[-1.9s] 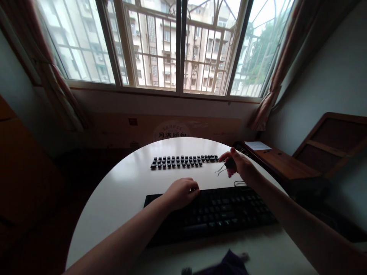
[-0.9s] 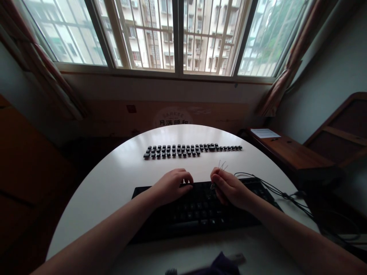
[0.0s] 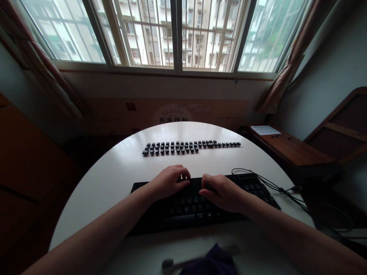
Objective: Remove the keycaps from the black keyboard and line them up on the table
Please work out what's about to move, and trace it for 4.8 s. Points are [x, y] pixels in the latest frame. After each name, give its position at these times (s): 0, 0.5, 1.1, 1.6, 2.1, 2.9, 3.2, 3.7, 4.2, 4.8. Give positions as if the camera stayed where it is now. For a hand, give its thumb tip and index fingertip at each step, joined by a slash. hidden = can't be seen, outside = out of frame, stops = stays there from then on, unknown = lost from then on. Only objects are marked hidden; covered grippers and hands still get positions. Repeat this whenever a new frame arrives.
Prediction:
wire keycap puller: [208, 184] [218, 174] [207, 193] [203, 194] [204, 191] [212, 185] [201, 188] hidden hidden hidden
black keycap: hidden [207, 185] [192, 176] [191, 175] [188, 174] [190, 176] [191, 178] [205, 150] [200, 153] [203, 152]
right hand: [200, 191]/[206, 191] [214, 171]/[214, 180] [200, 199]/[201, 197] [198, 198]/[201, 197] [199, 193]/[199, 194] [208, 176]/[201, 175] [198, 184]/[191, 177] [206, 151]/[205, 149] [203, 154]/[201, 148] [205, 152]/[203, 151]

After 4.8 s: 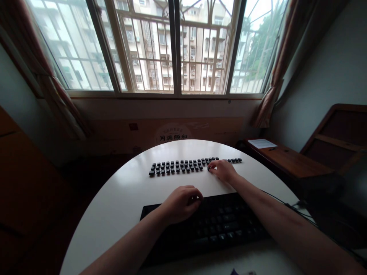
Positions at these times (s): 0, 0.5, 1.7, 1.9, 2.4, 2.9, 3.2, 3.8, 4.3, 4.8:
wire keycap puller: hidden hidden hidden hidden [220, 157] [233, 184] [230, 188] [230, 193] [229, 199] [239, 197]
right hand: [211, 169]/[209, 168] [211, 170]/[209, 168] [209, 169]/[204, 166] [209, 170]/[204, 166] [216, 149]/[211, 148] [233, 180]/[230, 186] [231, 182]/[228, 193] [229, 186]/[228, 200] [225, 203]/[227, 210] [239, 188]/[233, 198]

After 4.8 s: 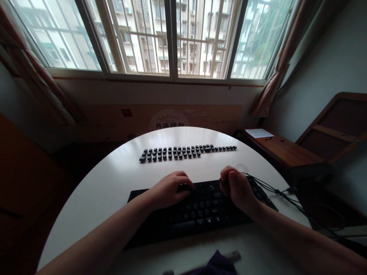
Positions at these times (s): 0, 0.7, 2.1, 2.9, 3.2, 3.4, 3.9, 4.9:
wire keycap puller: [228, 183] [210, 199] [206, 204] hidden hidden hidden hidden hidden
black keycap: [223, 192] [192, 184] [194, 189] [204, 149] [205, 152] stops
left hand: [188, 193]/[194, 190] [194, 187]/[193, 187] [197, 195]/[198, 195] [189, 190]/[194, 188] stops
right hand: [228, 174]/[222, 184] [207, 206]/[205, 206] [202, 197]/[195, 191] [205, 148]/[204, 147] [205, 152]/[204, 151] [205, 155]/[203, 153] [204, 154]/[201, 151] [203, 155]/[201, 151]

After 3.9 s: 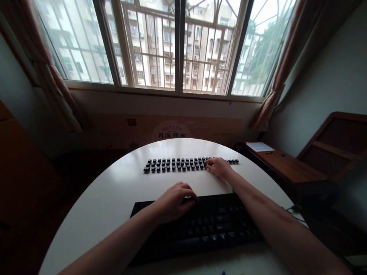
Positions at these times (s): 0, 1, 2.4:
right hand: [208, 166]/[205, 163] [207, 167]/[204, 164] [233, 183]/[231, 191]

